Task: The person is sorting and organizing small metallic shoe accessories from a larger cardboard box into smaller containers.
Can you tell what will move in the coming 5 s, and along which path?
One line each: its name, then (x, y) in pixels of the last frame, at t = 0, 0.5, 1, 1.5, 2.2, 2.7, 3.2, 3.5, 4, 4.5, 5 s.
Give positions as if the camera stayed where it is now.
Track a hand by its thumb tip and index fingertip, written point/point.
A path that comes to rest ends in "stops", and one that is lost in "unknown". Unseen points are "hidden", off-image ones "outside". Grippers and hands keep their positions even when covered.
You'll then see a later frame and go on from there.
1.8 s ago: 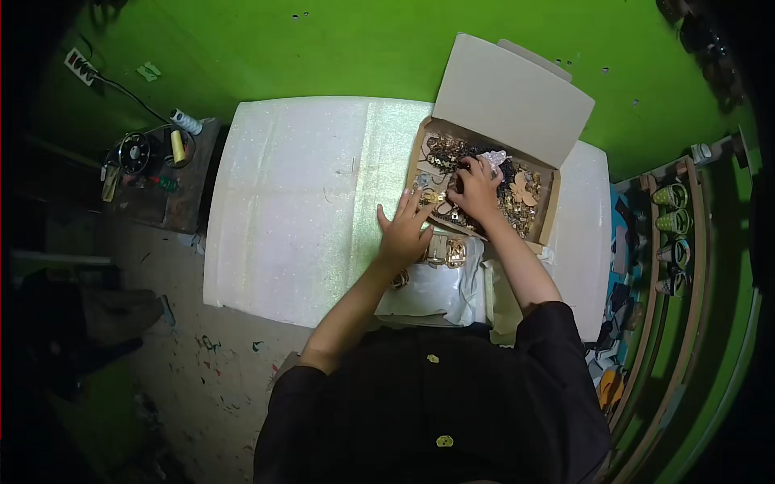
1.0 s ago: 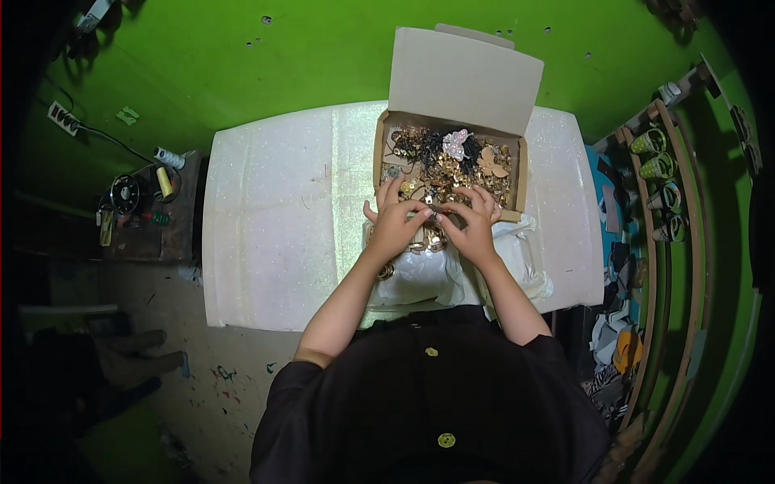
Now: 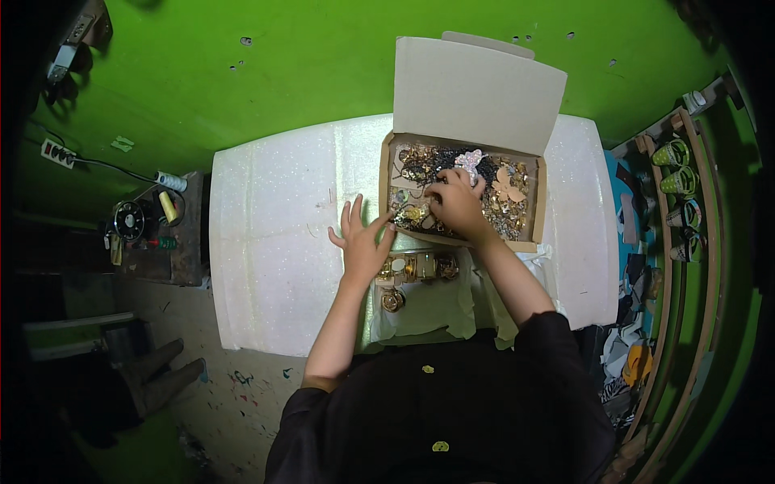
glittery pink butterfly ornament: (469, 163) (469, 163) (469, 163) (469, 163) (472, 190) (477, 196) stops
round gold ornament: hidden hidden hidden hidden hidden hidden (467, 213) (472, 233) (429, 301) (400, 305) (391, 293)
left hand: (391, 230)/(391, 219) (390, 233)/(388, 222) (430, 189)/(436, 171) (446, 213)/(451, 187) (431, 175)/(435, 156) (437, 189)/(440, 178) (425, 183)/(428, 172) (425, 221)/(427, 214) (417, 310)/(420, 306) (387, 311)/(384, 308) (375, 309)/(364, 294)
right hand: (435, 201)/(432, 191) (428, 217)/(431, 210) (482, 209)/(486, 205) (481, 213)/(484, 207) (465, 218)/(462, 213) (477, 225)/(475, 218) (472, 217)/(471, 216) (479, 239)/(474, 237) (439, 299)/(431, 293) (409, 305)/(408, 296) (398, 292)/(400, 285)

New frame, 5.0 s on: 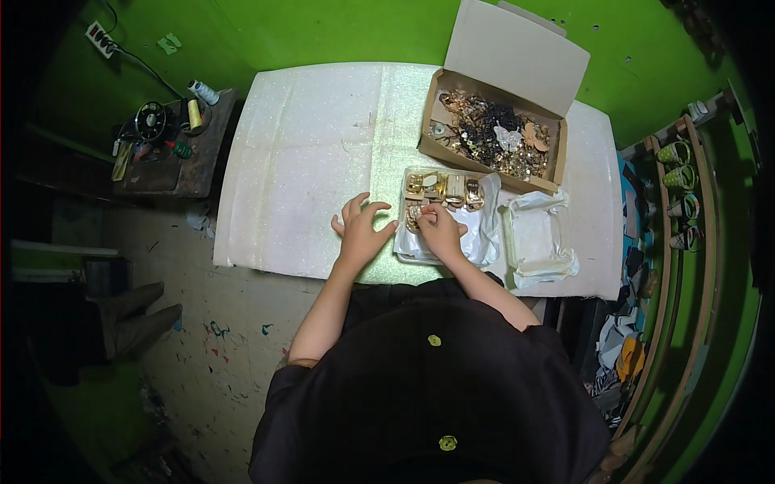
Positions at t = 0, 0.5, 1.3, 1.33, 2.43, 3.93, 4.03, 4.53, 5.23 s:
left hand: (396, 228)/(387, 212) (398, 227)/(391, 208) (393, 220)/(389, 202) (393, 217)/(390, 199) (448, 137)/(438, 106) (453, 146)/(449, 115) (454, 146)/(449, 115) (463, 140)/(455, 143) (458, 143)/(450, 145)
right hand: (420, 219)/(422, 213) (421, 219)/(424, 217) (434, 218)/(442, 210) (438, 216)/(445, 208) (524, 137)/(523, 132) (482, 125)/(476, 115) (480, 124)/(476, 118) (486, 134)/(488, 133) (486, 129)/(483, 120)

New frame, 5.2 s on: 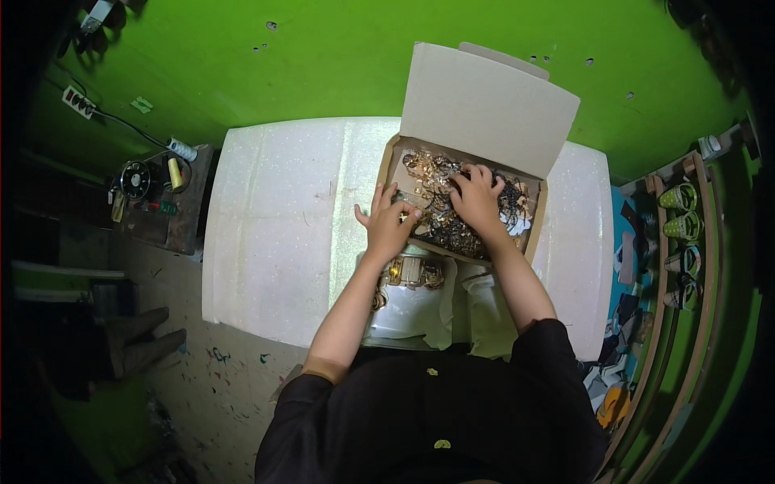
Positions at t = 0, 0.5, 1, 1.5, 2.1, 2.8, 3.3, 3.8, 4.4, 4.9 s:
rectangular gold frame buckle: hidden hidden hidden hidden hidden (459, 239) (410, 265) (408, 271) hidden hidden
left hand: (419, 216)/(413, 217) (415, 212)/(406, 211) (416, 210)/(406, 210) (416, 211)/(408, 212) (416, 211)/(410, 210) (391, 241)/(388, 237) (362, 271)/(360, 268) (361, 270)/(359, 267) (367, 257)/(366, 255) (366, 245)/(371, 232)
right hand: (454, 194)/(452, 182) (466, 217)/(462, 215) (443, 207)/(446, 197) (446, 200)/(446, 196) (442, 202)/(446, 195) (461, 235)/(461, 235) (414, 259)/(419, 257) (417, 259)/(423, 245) (430, 269)/(432, 251) (434, 271)/(436, 253)

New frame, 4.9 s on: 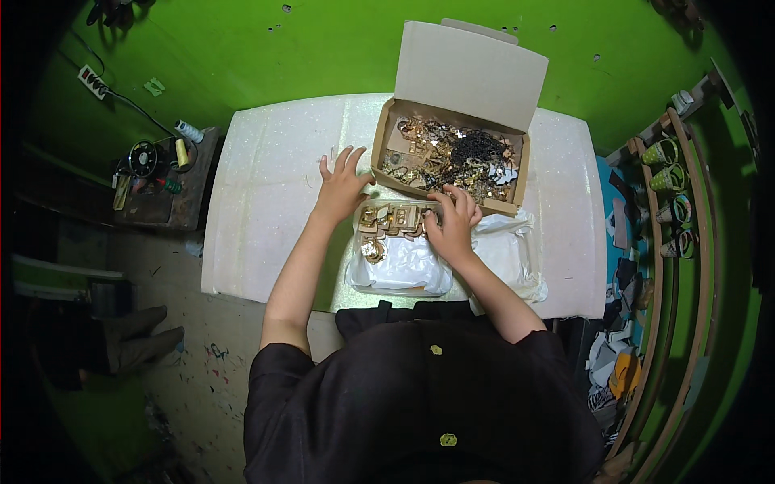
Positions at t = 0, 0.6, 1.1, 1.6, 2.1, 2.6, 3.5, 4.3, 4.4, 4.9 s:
square yellow-gold buckle: hidden hidden hidden hidden (416, 153) (378, 162) stops
left hand: (365, 200)/(370, 187) (400, 188)/(388, 159) (403, 190)/(391, 165) (408, 174)/(403, 176) (414, 152)/(413, 158) (378, 172)/(377, 177) stops
right hand: (430, 217)/(431, 199) (458, 168)/(456, 157) (441, 167)/(435, 160) (448, 152)/(447, 147) (445, 158)/(439, 142) (424, 158)/(418, 143) (435, 161)/(438, 159) (424, 160)/(421, 157) stops

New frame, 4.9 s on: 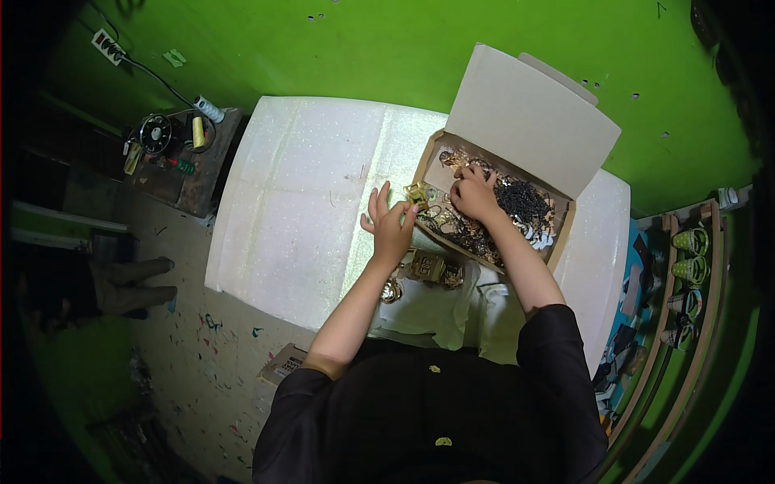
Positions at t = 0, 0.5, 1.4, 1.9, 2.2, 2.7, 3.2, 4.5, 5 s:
square yellow-gold buckle: (416, 193) (417, 193) (405, 232) (409, 265) (409, 265) (401, 261) (403, 267) hidden hidden
thin metal buckle: hidden (448, 202) (479, 267) (452, 274) (456, 265) (453, 271) hidden hidden hidden
right hand: (455, 199)/(456, 195) (454, 210)/(456, 202) (474, 277)/(484, 274) (456, 281)/(460, 281) (461, 272)/(465, 266) (469, 277)/(477, 267) (407, 302)/(424, 265) (454, 247)/(464, 228) (484, 205)/(482, 197)

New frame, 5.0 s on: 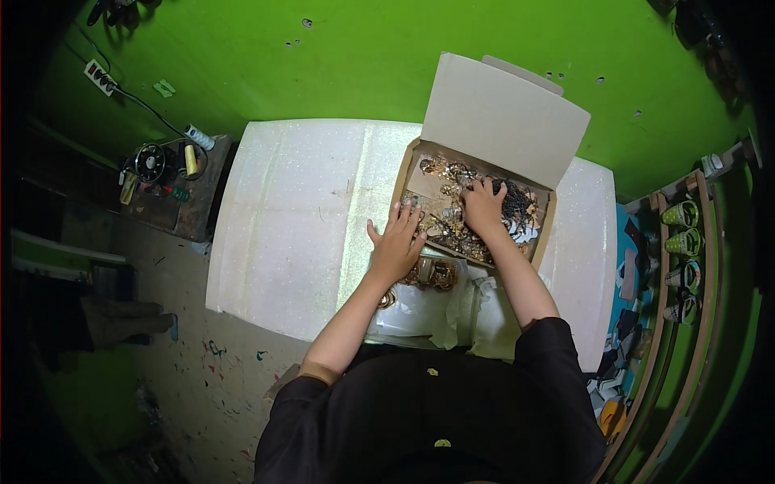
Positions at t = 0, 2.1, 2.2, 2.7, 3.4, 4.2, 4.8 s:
small gold clasp: hidden (448, 202) (450, 202) (414, 200) stops
left hand: (423, 236)/(419, 208) (452, 216)/(445, 212) (451, 213)/(442, 214) (414, 209)/(411, 208) stops
right hand: (468, 206)/(465, 199) (472, 206)/(476, 205) (457, 212)/(461, 210) (461, 189)/(459, 176) (461, 185)/(467, 182) (461, 187)/(463, 185) (475, 196)/(477, 196)

